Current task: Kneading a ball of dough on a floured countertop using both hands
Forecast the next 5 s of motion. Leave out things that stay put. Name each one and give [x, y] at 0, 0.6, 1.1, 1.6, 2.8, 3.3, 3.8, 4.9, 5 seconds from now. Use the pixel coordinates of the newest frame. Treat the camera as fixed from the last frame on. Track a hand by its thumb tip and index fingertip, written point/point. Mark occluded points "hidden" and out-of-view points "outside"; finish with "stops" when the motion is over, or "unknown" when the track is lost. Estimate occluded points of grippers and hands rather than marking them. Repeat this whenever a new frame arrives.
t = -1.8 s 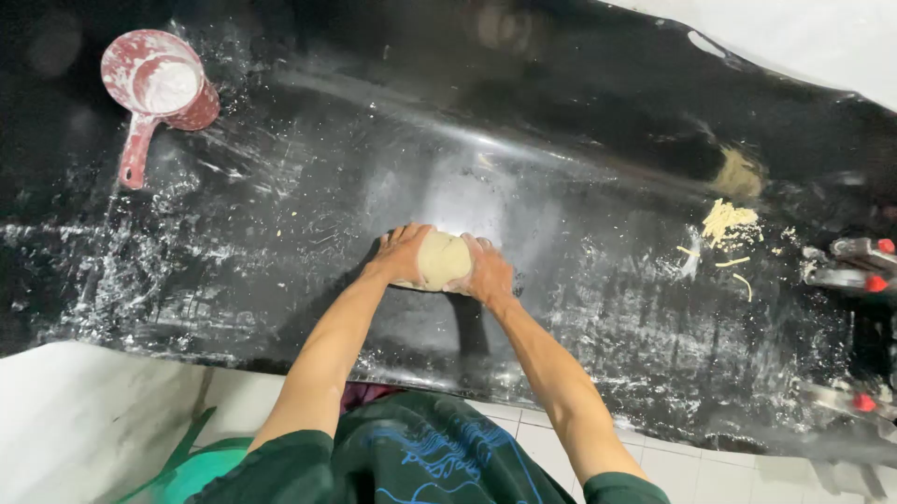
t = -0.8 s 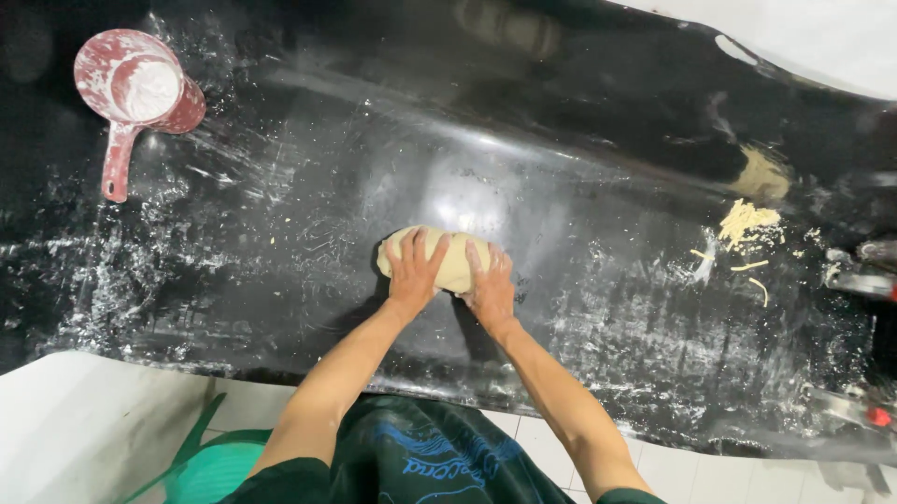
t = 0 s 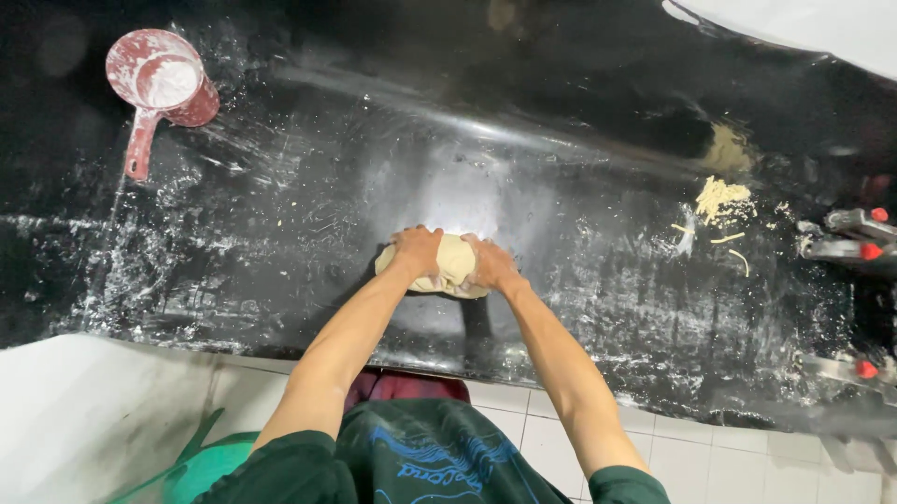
pale yellow dough: [440, 266] [438, 258] [439, 250] [438, 261] [433, 263] [435, 263] [436, 263] [442, 242] [442, 240]
left hand: [432, 277]/[438, 235] [427, 288]/[416, 229] [429, 271]/[414, 221] [428, 280]/[409, 234] [419, 291]/[413, 239] [424, 289]/[410, 241] [423, 285]/[410, 242] [435, 266]/[421, 216] [436, 264]/[421, 215]
right hand: [462, 284]/[460, 237] [455, 296]/[461, 235] [454, 281]/[469, 229] [449, 290]/[463, 229] [447, 291]/[459, 234] [446, 295]/[456, 235] [450, 287]/[460, 237] [447, 269]/[466, 220] [450, 264]/[467, 218]

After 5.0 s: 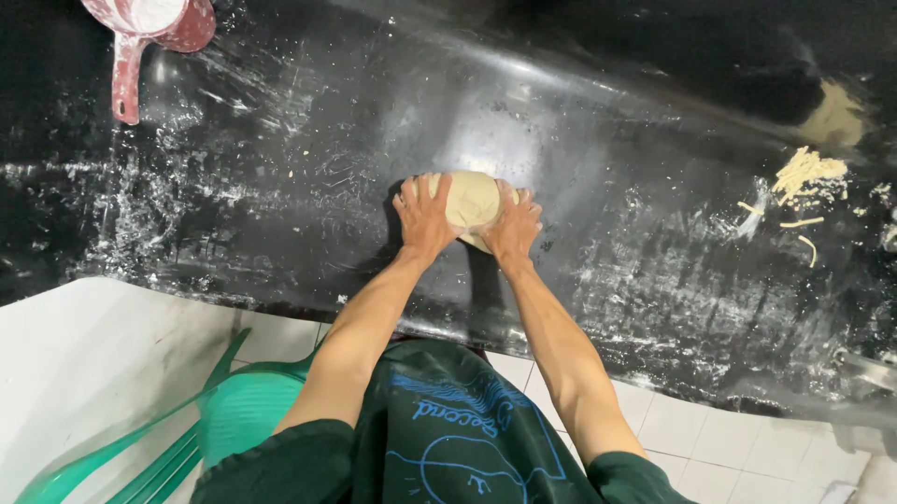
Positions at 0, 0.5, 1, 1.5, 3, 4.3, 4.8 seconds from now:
pale yellow dough: [468, 207] [460, 244] [460, 229] [455, 229] [453, 245] stops
left hand: [459, 232]/[447, 178] [449, 281]/[431, 240] [433, 261]/[438, 189] [426, 249]/[433, 196] [441, 224]/[440, 203] [438, 217]/[417, 195] [406, 202]/[400, 201]
right hand: [474, 233]/[499, 182] [465, 281]/[483, 251] [464, 274]/[501, 196] [460, 250]/[482, 206] [472, 238]/[477, 228] [468, 225]/[475, 219] [453, 236]/[475, 227]

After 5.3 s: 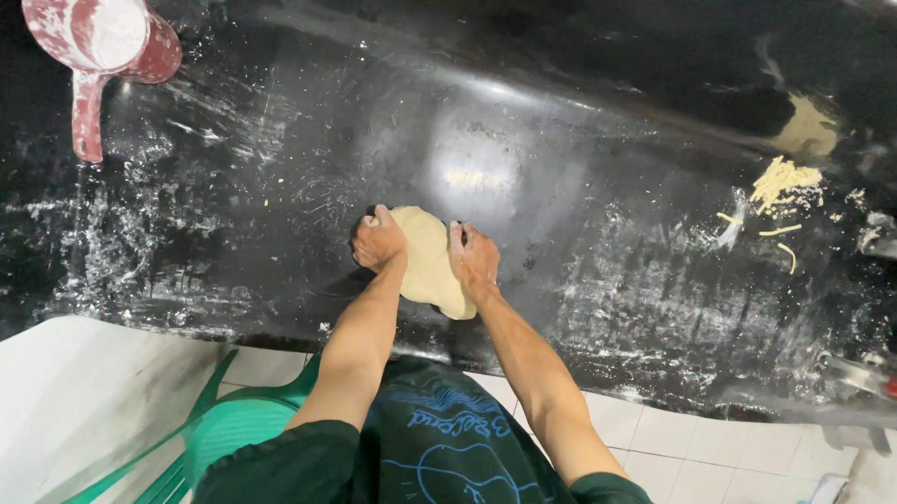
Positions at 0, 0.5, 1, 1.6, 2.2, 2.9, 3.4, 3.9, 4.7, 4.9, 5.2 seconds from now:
pale yellow dough: [425, 260] [421, 268] [438, 240] [441, 253] [444, 248] [432, 265] [435, 256] [431, 252] [436, 245] [435, 239] [437, 236]
left hand: [380, 208]/[376, 219] [373, 217]/[370, 221] [429, 246]/[404, 207] [442, 283]/[446, 234] [444, 261]/[456, 227] [427, 239]/[403, 228] [427, 210]/[416, 221] [422, 187]/[411, 202] [422, 204]/[418, 213] [424, 189]/[416, 205] [425, 176]/[421, 197]
right hand: [454, 226]/[456, 237] [429, 308]/[465, 245] [460, 277]/[478, 228] [455, 280]/[462, 229] [459, 266]/[467, 219] [440, 263]/[454, 240] [445, 223]/[455, 229] [456, 205]/[462, 215] [436, 204]/[441, 217] [435, 187]/[441, 207] [436, 171]/[440, 199]

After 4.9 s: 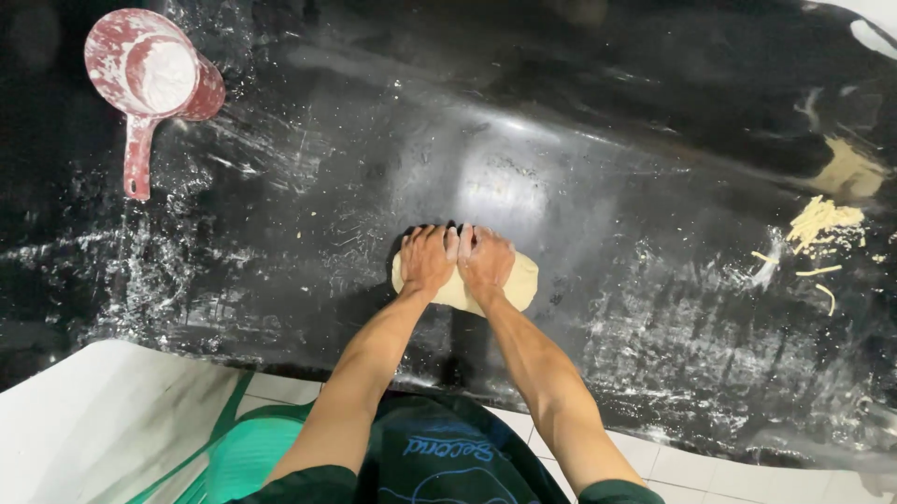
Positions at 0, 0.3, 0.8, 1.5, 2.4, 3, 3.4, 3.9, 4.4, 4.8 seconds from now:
pale yellow dough: [464, 277] [467, 275] [464, 297] [467, 282] [475, 276] [469, 274] [465, 264] [467, 273] [464, 290] [472, 279]
left hand: [455, 229]/[445, 242] [456, 216]/[451, 235] [452, 278]/[448, 267] [510, 241]/[493, 242] [482, 232]/[471, 237] [452, 220]/[440, 232] [457, 199]/[445, 214] [460, 228]/[452, 230] [494, 290]/[492, 262] [507, 245]/[489, 242]
right hand: [466, 227]/[470, 245] [468, 211]/[470, 237] [470, 268]/[473, 272] [517, 255]/[516, 256] [538, 241]/[532, 249] [496, 243]/[500, 250] [508, 212]/[512, 226] [511, 243]/[514, 249] [506, 275]/[511, 272] [523, 238]/[518, 258]

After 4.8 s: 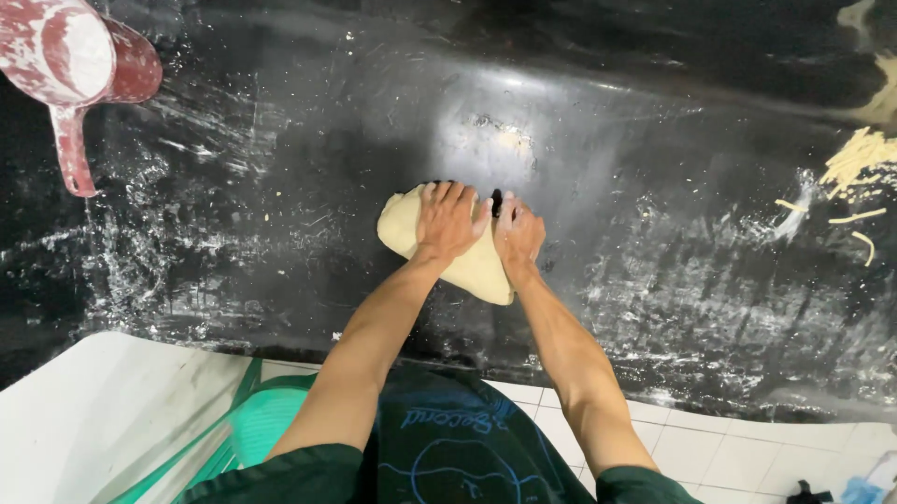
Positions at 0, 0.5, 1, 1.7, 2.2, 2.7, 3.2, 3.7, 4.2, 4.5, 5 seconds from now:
pale yellow dough: [454, 244] [442, 253] [445, 247] [447, 242] [449, 248] [451, 249] [451, 251] [438, 266] [439, 257] [436, 253] [437, 265]
left hand: [490, 204]/[471, 202] [478, 219]/[472, 203] [384, 214]/[368, 217] [382, 193]/[385, 204] [380, 211]/[382, 219] [415, 181]/[409, 198] [406, 192]/[410, 193] [414, 226]/[405, 228] [408, 204]/[403, 223] [408, 204]/[400, 219] [378, 225]/[385, 240]
right hand: [507, 195]/[506, 217] [492, 232]/[495, 234] [471, 250]/[487, 237] [468, 243]/[478, 228] [447, 202]/[456, 201] [444, 187]/[454, 200] [451, 185]/[459, 202] [444, 232]/[452, 218] [441, 196]/[459, 208] [444, 186]/[459, 206] [509, 246]/[541, 240]

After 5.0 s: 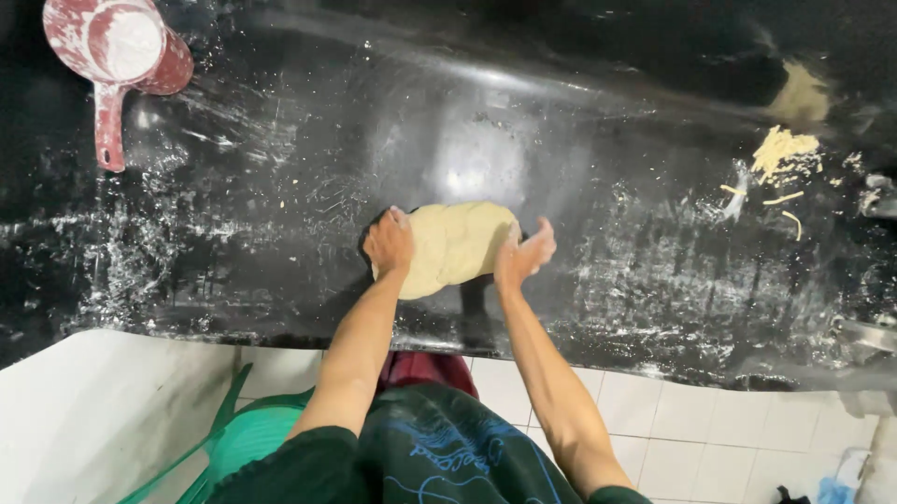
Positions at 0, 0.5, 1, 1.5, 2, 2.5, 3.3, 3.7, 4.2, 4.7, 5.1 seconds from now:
pale yellow dough: [450, 246] [439, 241] [440, 239] [437, 244] [435, 255] [437, 252] [438, 254] [433, 249] [433, 267] [435, 262] [431, 259]
left hand: [394, 210]/[399, 228] [416, 203]/[400, 202] [416, 196]/[401, 204] [397, 217]/[395, 227] [401, 193]/[390, 197] [389, 196]/[386, 203] [391, 205]/[386, 208] [387, 195]/[387, 203] [362, 246]/[358, 240] [413, 208]/[403, 216] [408, 199]/[401, 205]
right hand: [515, 224]/[543, 218] [441, 194]/[470, 173] [474, 174]/[470, 177] [452, 203]/[473, 201] [456, 210]/[461, 210] [463, 200]/[461, 211] [432, 175]/[432, 194] [434, 164]/[432, 176] [458, 234]/[464, 243] [461, 217]/[467, 237] [461, 221]/[462, 232]

